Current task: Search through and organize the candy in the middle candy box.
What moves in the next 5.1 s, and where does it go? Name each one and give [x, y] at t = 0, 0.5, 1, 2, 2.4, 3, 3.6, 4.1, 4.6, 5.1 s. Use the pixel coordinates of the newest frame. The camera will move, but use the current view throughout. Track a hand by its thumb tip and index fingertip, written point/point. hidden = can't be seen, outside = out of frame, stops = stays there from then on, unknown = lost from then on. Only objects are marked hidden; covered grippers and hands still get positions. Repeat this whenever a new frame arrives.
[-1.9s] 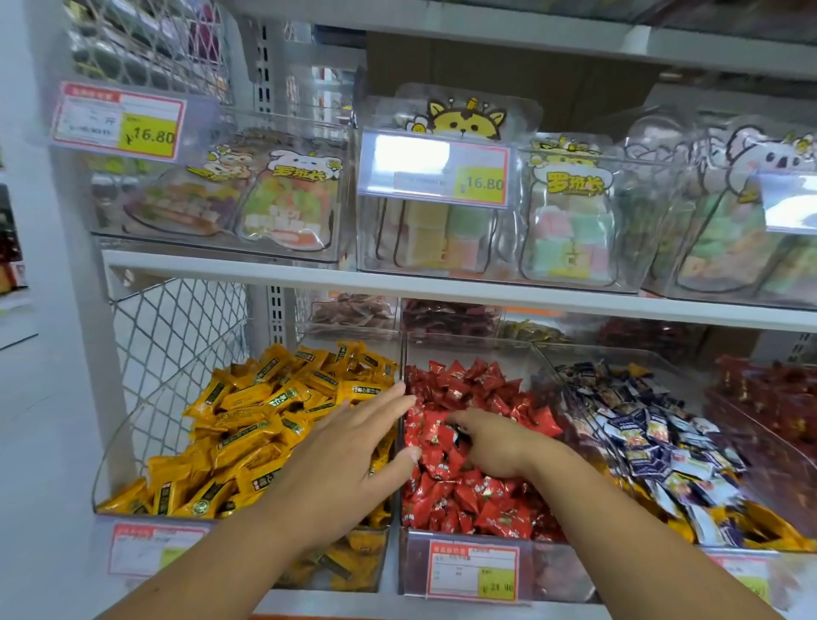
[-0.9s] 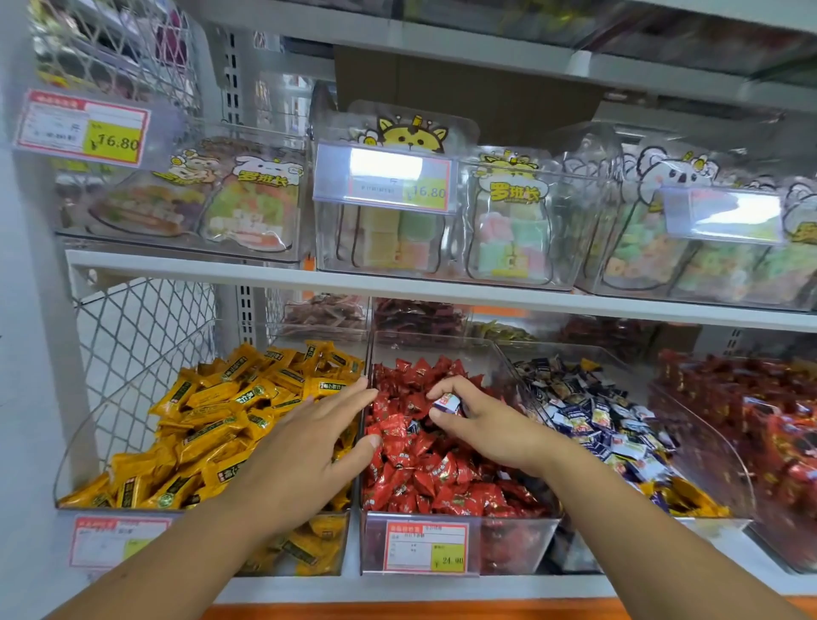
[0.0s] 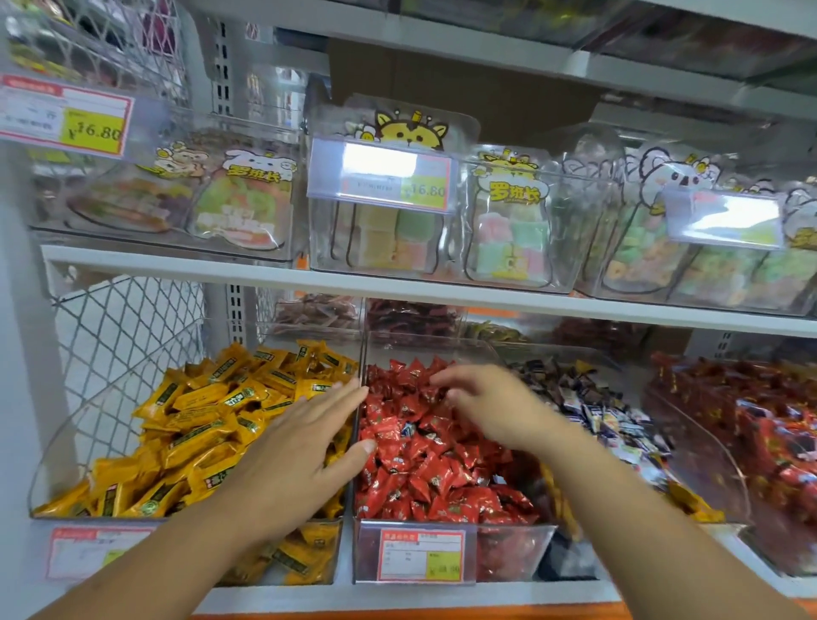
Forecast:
right hand: [451, 392]/[429, 377] [413, 428]/[400, 423] [443, 397]/[447, 404] [427, 442]/[407, 415] [441, 424]/[440, 430] [558, 368]/[557, 353] [444, 456]/[407, 423] [415, 416]/[413, 406] [435, 406]/[426, 399] [417, 436]/[408, 415]

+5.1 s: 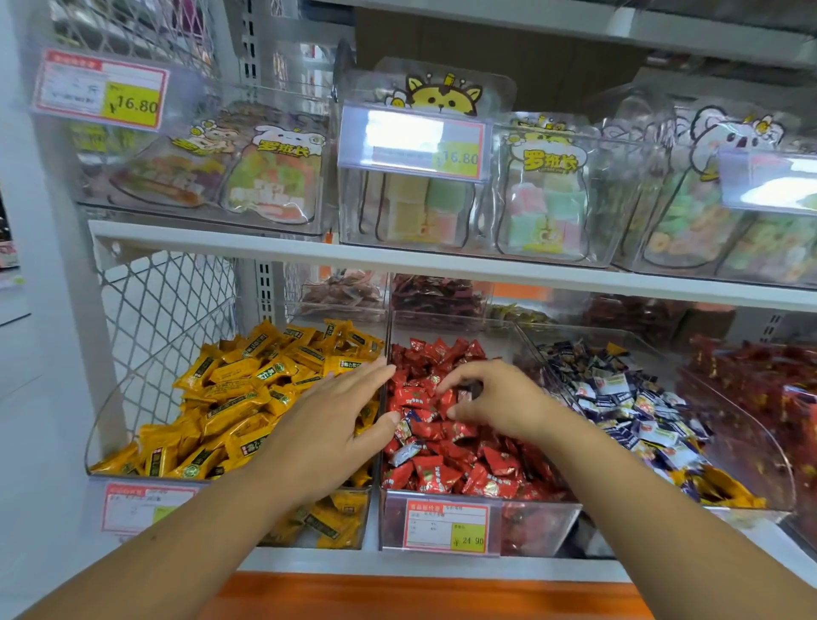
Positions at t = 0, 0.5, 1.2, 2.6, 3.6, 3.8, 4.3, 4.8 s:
bunch of purple and white wrapped candies: [406, 454] [457, 383] [408, 425] [407, 443] hidden hidden hidden hidden
right hand: [443, 413]/[435, 393] [429, 397]/[425, 386] [394, 437]/[391, 417] [404, 462]/[382, 430] [566, 398]/[573, 366] [562, 372]/[566, 348] [468, 483]/[446, 408] [425, 352]/[437, 326]

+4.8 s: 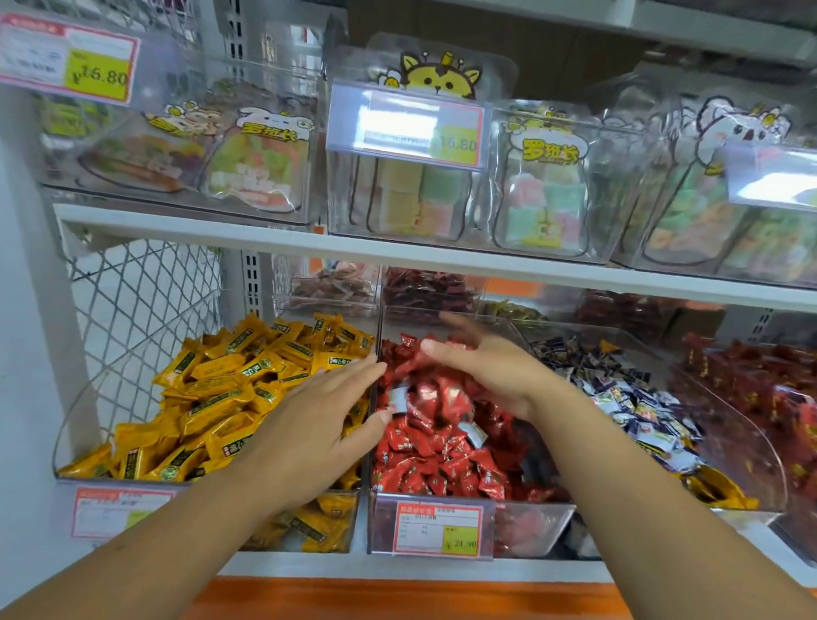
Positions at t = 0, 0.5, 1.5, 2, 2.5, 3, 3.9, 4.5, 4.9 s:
purple and white wrapped candy: [472, 433] [471, 425] [466, 396] [463, 380] hidden hidden hidden hidden hidden
purple and white wrapped candy: hidden hidden hidden hidden hidden [438, 365] [442, 371] [440, 393] [437, 381]
right hand: [417, 348]/[429, 322] [474, 443]/[449, 405] [478, 420]/[458, 412] [473, 386]/[465, 370] [586, 358]/[578, 338] [422, 404]/[414, 381] [433, 373]/[426, 376] [427, 399]/[430, 393] [429, 370]/[423, 365]

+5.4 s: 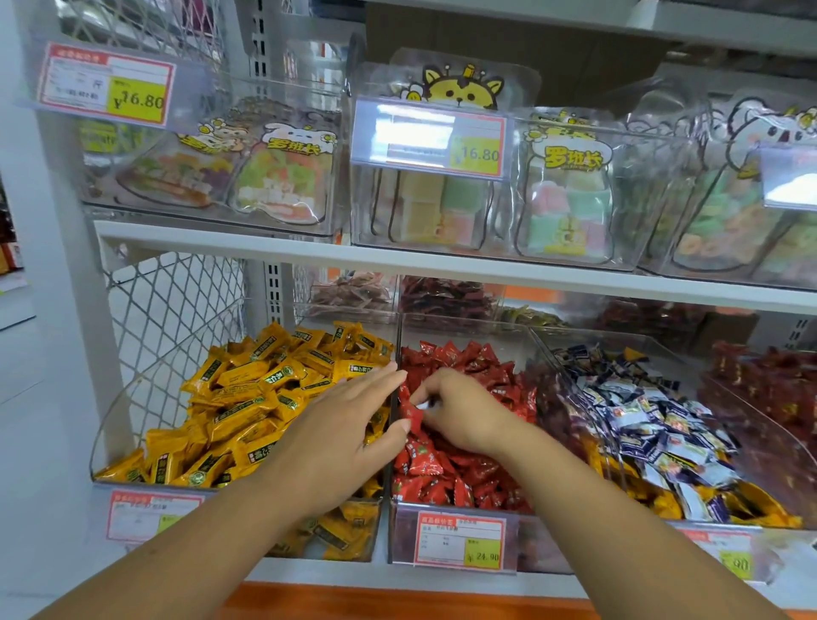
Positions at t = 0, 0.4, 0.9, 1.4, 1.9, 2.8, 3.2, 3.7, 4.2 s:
purple and white wrapped candy: [423, 405] [472, 418] [556, 339] hidden hidden hidden hidden hidden hidden
right hand: [416, 411]/[409, 407] [468, 417]/[471, 417] [541, 339]/[543, 335] [438, 496]/[424, 421] [466, 407]/[455, 359] [465, 525]/[460, 429] [459, 407]/[466, 378] [497, 468]/[482, 458] [472, 463]/[464, 422]

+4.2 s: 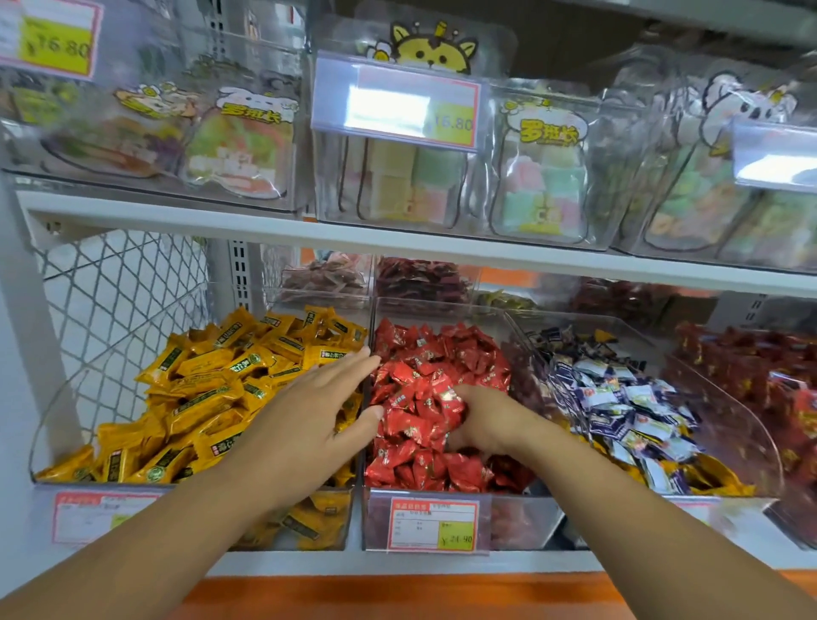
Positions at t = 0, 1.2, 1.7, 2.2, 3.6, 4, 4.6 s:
right hand: [447, 445]/[440, 405] [570, 341]/[557, 318] [419, 361]/[413, 340] [547, 314]/[534, 302] [422, 450]/[389, 436] [430, 419]/[398, 400] [436, 438]/[404, 407]

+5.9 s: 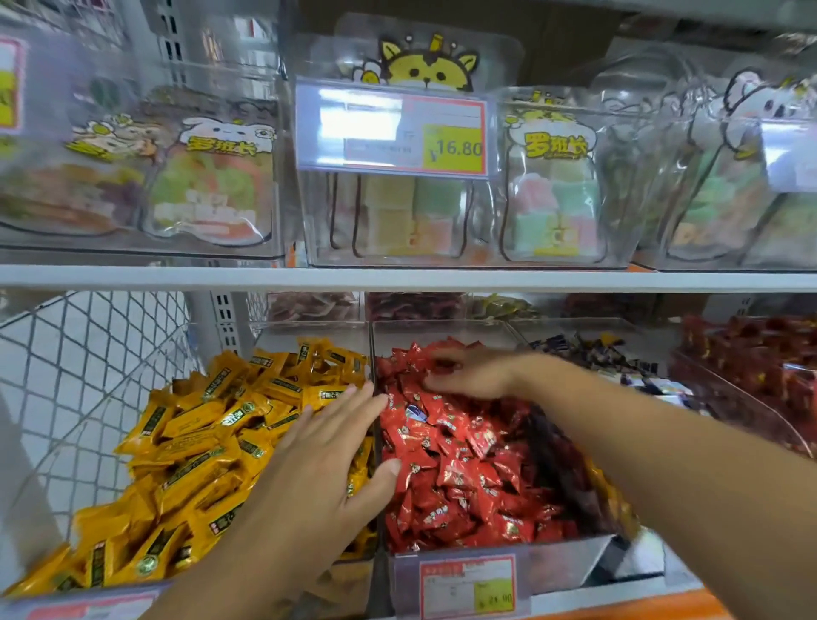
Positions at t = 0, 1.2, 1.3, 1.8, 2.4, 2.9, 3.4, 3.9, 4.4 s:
dark wrapped candy: hidden hidden hidden hidden [400, 397] [415, 383] [429, 371] hidden hidden
left hand: [399, 458]/[396, 376] [394, 426]/[390, 367] [390, 429]/[388, 371] [392, 425]/[390, 367] [391, 431]/[392, 370] [392, 430]/[392, 371] [396, 431]/[393, 373] [394, 430]/[397, 362] [389, 426]/[398, 363]
right hand: [422, 378]/[428, 354] [400, 386]/[389, 367] [375, 417]/[366, 376] [425, 393]/[413, 382] [446, 427]/[434, 413] [408, 413]/[397, 405] [429, 384]/[435, 388] [525, 363]/[507, 341] [415, 426]/[394, 372]

